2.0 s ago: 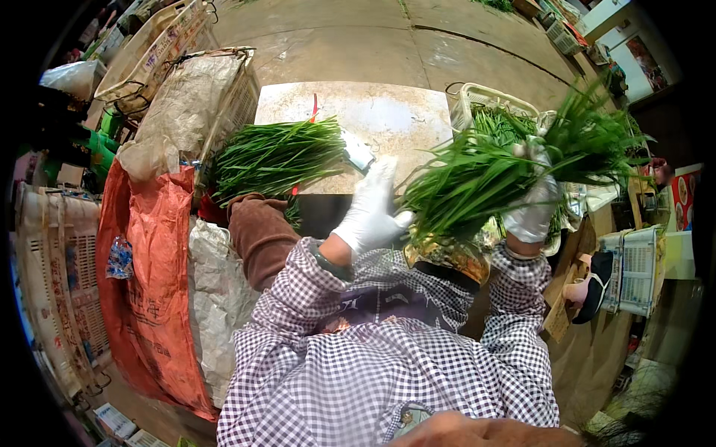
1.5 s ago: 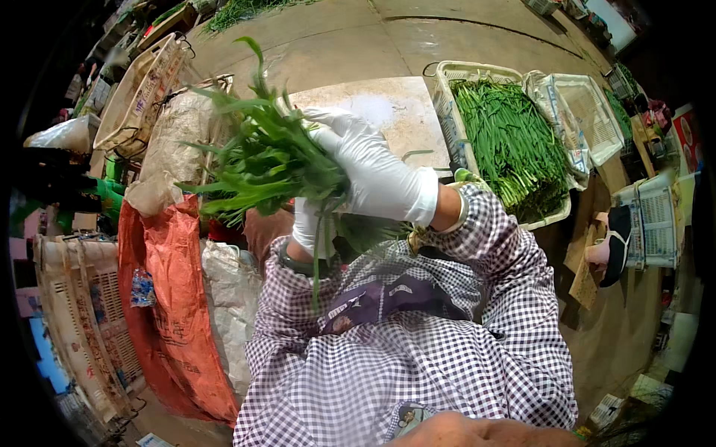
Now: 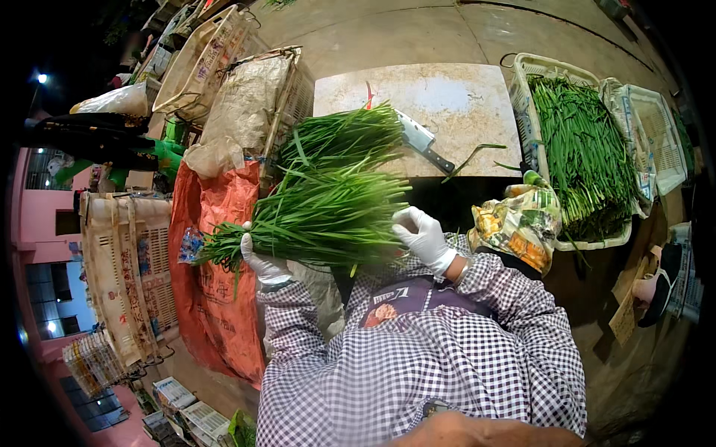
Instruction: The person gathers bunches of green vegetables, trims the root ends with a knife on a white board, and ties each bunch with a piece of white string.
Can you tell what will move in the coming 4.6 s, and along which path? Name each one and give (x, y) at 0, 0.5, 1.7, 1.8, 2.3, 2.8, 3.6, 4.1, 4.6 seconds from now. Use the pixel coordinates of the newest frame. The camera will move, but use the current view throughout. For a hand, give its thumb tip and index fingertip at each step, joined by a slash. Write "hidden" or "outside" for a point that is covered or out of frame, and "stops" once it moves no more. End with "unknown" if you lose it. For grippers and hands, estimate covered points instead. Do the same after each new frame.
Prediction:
bunch of green garlic chives: (315, 221) (316, 223) (316, 223) (315, 223) (317, 223) (306, 222) (303, 224) stops
left hand: (246, 237)/(248, 223) (248, 237)/(251, 224) (249, 227)/(253, 216) (249, 227)/(253, 216) (251, 225)/(254, 214) (226, 245)/(231, 228) (226, 235)/(232, 221) stops
right hand: (394, 229)/(396, 220) (386, 220)/(393, 213) (374, 243)/(374, 235) (378, 254)/(376, 248) (404, 224)/(406, 220) (411, 215)/(409, 206) (392, 232)/(367, 219) (381, 256)/(371, 248) (453, 236)/(449, 231)

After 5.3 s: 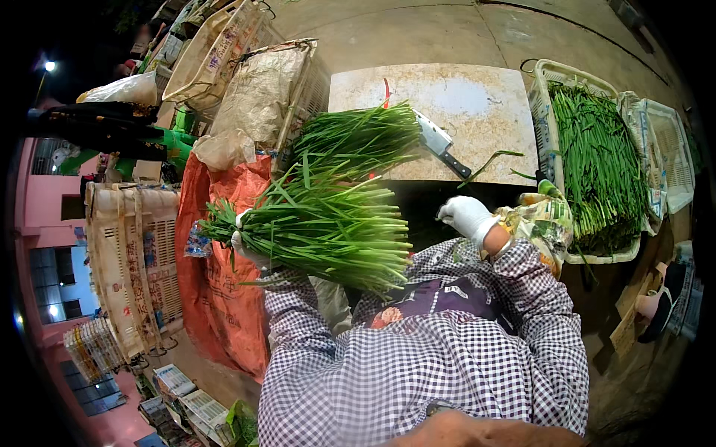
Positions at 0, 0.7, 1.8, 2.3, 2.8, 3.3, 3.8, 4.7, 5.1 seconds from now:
bunch of green garlic chives: (313, 231) (315, 231) (317, 230) (316, 229) (322, 228) (320, 220) stops
left hand: (234, 234)/(242, 223) (238, 232)/(245, 222) (244, 230)/(249, 217) (241, 228)/(248, 215) (246, 226)/(251, 212) (245, 225)/(251, 211) (246, 223)/(251, 209) stops
right hand: (436, 221)/(433, 211) (422, 217)/(427, 216) (415, 245)/(411, 237) (397, 239)/(391, 235) (397, 249)/(386, 236) (400, 248)/(396, 248) (390, 241)/(381, 225) (388, 258)/(392, 249) (443, 274)/(442, 261)

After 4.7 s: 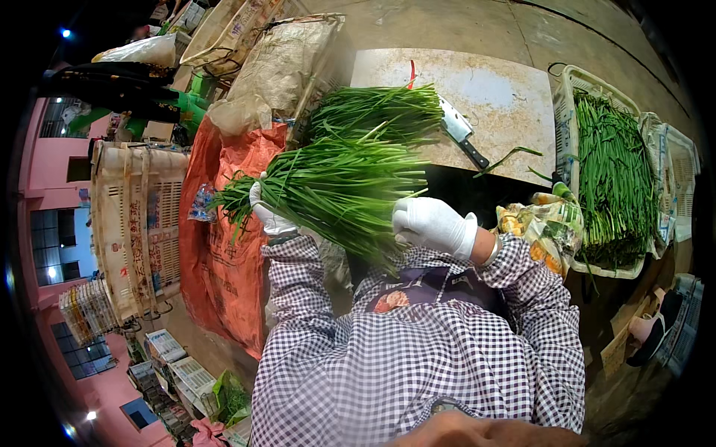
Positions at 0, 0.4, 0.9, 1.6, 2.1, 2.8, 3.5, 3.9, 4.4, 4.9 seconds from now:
left hand: (258, 184)/(264, 173) (259, 186)/(265, 174) (265, 188)/(272, 181) (262, 192)/(268, 182) (263, 192)/(269, 183) (263, 189)/(272, 178) (263, 191)/(269, 180) (262, 188)/(268, 177) (250, 195)/(258, 180) (249, 197)/(256, 181)
right hand: (400, 237)/(405, 229) (455, 260)/(455, 248) (406, 238)/(412, 227) (399, 220)/(394, 210) (406, 214)/(401, 208) (414, 217)/(410, 204) (412, 215)/(405, 207) (442, 182)/(442, 174) (408, 200)/(396, 184) (409, 203)/(398, 189)

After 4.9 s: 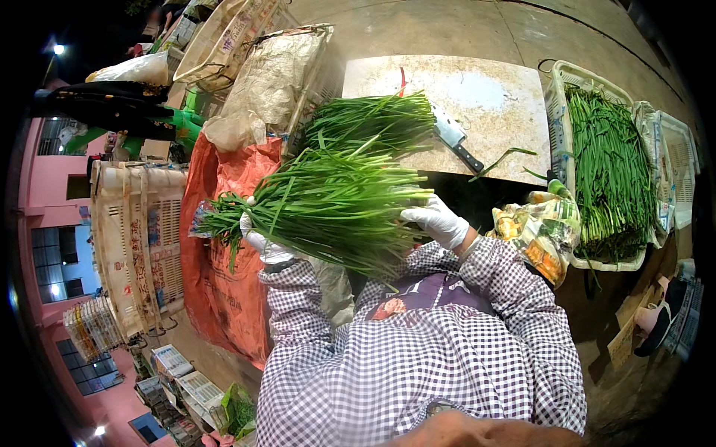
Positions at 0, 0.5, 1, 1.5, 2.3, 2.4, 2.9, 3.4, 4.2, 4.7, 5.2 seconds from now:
bunch of green garlic chives: (324, 210) (321, 211) (318, 212) (314, 214) (318, 213) (315, 213) (315, 224) (311, 231) (308, 246) (305, 235) (309, 223)
left hand: (246, 213)/(252, 198) (246, 216)/(248, 201) (243, 216)/(250, 200) (240, 215)/(248, 204) (244, 219)/(249, 210) (239, 222)/(247, 213) (235, 229)/(244, 221) (229, 244)/(236, 237) (223, 251)/(227, 243) (220, 226)/(225, 220) (226, 216)/(232, 210)
right hand: (404, 212)/(393, 199) (450, 230)/(441, 214) (413, 201)/(415, 198) (393, 207)/(399, 191) (410, 186)/(412, 155) (391, 192)/(385, 173) (445, 213)/(448, 201) (389, 196)/(368, 168) (382, 233)/(363, 222) (409, 238)/(401, 236) (383, 221)/(375, 209)

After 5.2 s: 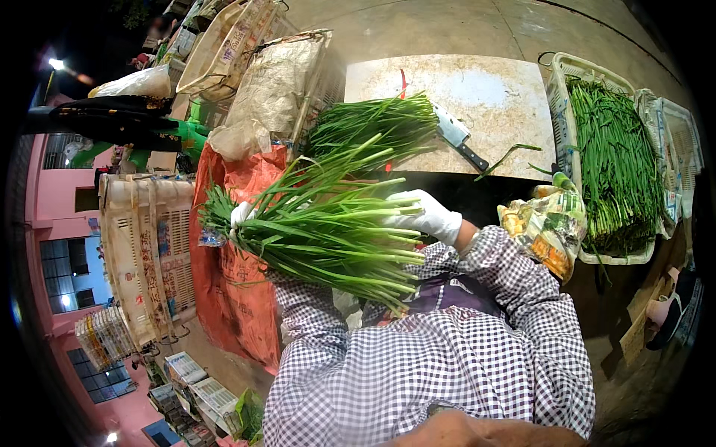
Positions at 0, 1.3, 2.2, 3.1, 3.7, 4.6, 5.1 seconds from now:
bunch of green garlic chives: (317, 229) (313, 221) (315, 220) (320, 215) stops
left hand: (234, 225)/(239, 219) (236, 222)/(242, 215) (239, 223)/(246, 213) (244, 211)/(252, 203) stops
right hand: (389, 224)/(381, 213) (407, 212)/(404, 210) (450, 218)/(453, 212) (443, 222)/(445, 220) (396, 245)/(382, 232) (381, 235)/(375, 225) (395, 221)/(389, 215)

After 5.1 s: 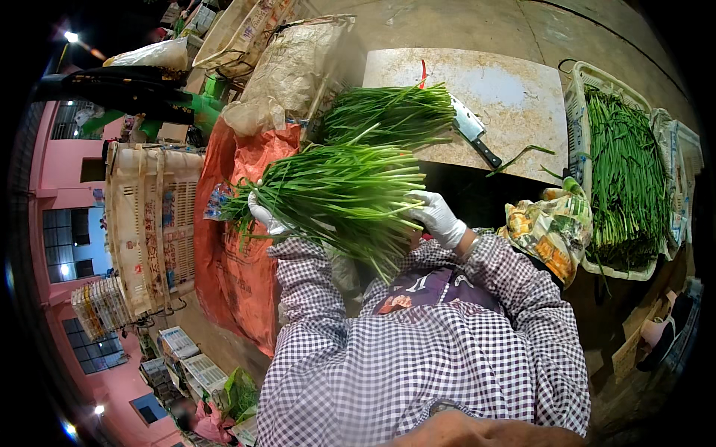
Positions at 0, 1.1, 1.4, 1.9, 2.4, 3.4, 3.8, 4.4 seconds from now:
left hand: (255, 190)/(260, 181) (262, 198)/(271, 189) (264, 199)/(275, 190) (261, 197)/(277, 189) (263, 195)/(276, 185) (256, 206)/(259, 193) (259, 202)/(263, 191) (258, 200)/(263, 188)
right hand: (404, 208)/(398, 201) (416, 253)/(418, 251) (451, 246)/(459, 242) (397, 249)/(398, 245) (425, 204)/(419, 195) (402, 219)/(402, 209) (407, 219)/(400, 214) (424, 227)/(422, 230)

